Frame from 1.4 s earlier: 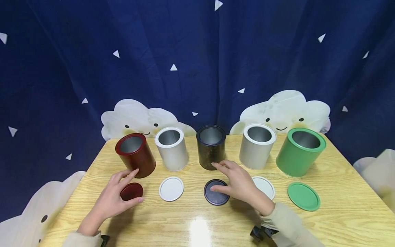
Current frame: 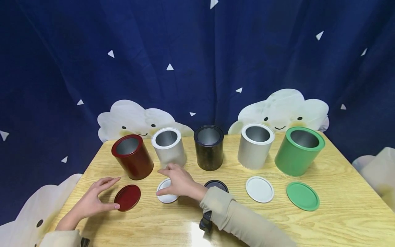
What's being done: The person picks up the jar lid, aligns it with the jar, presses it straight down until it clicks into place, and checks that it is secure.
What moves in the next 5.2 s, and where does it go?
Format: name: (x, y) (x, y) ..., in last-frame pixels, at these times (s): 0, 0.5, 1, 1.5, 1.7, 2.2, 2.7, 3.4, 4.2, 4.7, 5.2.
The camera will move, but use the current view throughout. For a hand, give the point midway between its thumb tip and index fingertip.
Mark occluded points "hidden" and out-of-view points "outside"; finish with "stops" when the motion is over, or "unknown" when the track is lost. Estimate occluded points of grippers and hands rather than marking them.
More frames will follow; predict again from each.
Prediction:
dark red round lid: (128, 198) (128, 198) (128, 198) (128, 198) (128, 198) (130, 195) (130, 191) (130, 186) (128, 180) (125, 176) (123, 168)
left hand: (123, 192) (123, 192) (126, 196) (127, 199) (127, 199) (129, 198) (130, 195) (128, 189) (126, 182) (124, 178) (118, 171)
right hand: (159, 182) (146, 190) (142, 194) (142, 197) (140, 199) (140, 195) (138, 191) (138, 185) (136, 179) (134, 175) (131, 169)

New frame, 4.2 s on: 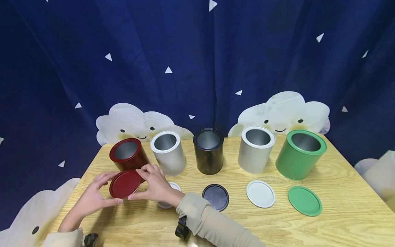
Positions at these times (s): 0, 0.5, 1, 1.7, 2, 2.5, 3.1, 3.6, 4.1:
dark red round lid: (125, 185) (123, 181) (121, 173) (118, 160) (117, 154) (121, 149) (124, 150) stops
left hand: (124, 186) (121, 182) (116, 176) (114, 164) (113, 157) (117, 151) (121, 151) stops
right hand: (134, 184) (132, 180) (129, 173) (128, 161) (126, 154) (128, 148) (131, 148) (133, 151) (134, 149)

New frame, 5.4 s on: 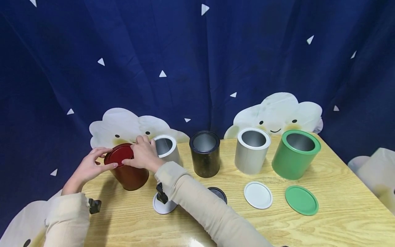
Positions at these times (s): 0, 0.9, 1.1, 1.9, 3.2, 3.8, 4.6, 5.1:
left hand: (117, 157) (115, 155) (114, 154) (116, 160) (135, 176) (151, 187) (159, 193) (160, 196)
right hand: (129, 156) (127, 155) (127, 155) (135, 157) (160, 170) (173, 181) (177, 188) (178, 191)

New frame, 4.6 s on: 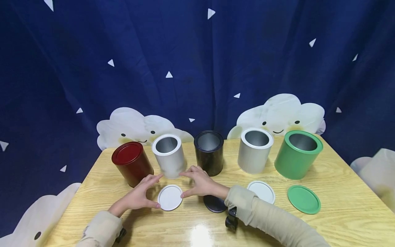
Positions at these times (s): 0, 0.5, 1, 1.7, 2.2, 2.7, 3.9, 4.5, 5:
white round lid: (170, 198) (170, 198) (170, 198) (170, 196) (171, 197) (170, 196) (170, 187) stops
left hand: (164, 190) (165, 193) (165, 196) (168, 197) (168, 196) (167, 195) (165, 189) stops
right hand: (182, 185) (183, 188) (183, 193) (179, 195) (179, 195) (179, 195) (178, 186) (174, 187) (177, 185)

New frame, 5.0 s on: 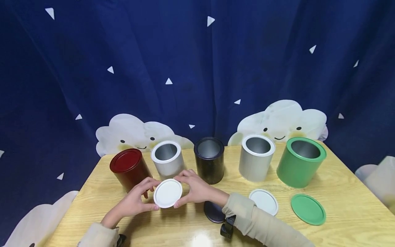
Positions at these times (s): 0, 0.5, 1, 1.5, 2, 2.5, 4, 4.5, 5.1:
white round lid: (168, 193) (167, 190) (164, 181) (161, 170) (162, 161) (166, 157) (166, 150) stops
left hand: (164, 196) (163, 194) (158, 184) (156, 174) (158, 165) (161, 160) (162, 151) stops
right hand: (176, 193) (175, 191) (172, 180) (170, 171) (170, 162) (173, 156) (173, 149) stops

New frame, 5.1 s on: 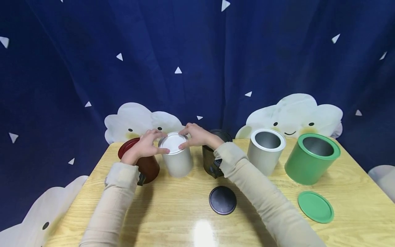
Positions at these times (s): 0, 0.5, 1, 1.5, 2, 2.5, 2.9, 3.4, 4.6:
left hand: (170, 143) (170, 147) (171, 145) (177, 150) (186, 158) (189, 165) (196, 171) (203, 178) (211, 190)
right hand: (181, 141) (183, 145) (184, 142) (194, 144) (207, 147) (220, 152) (231, 159) (240, 167) (239, 189)

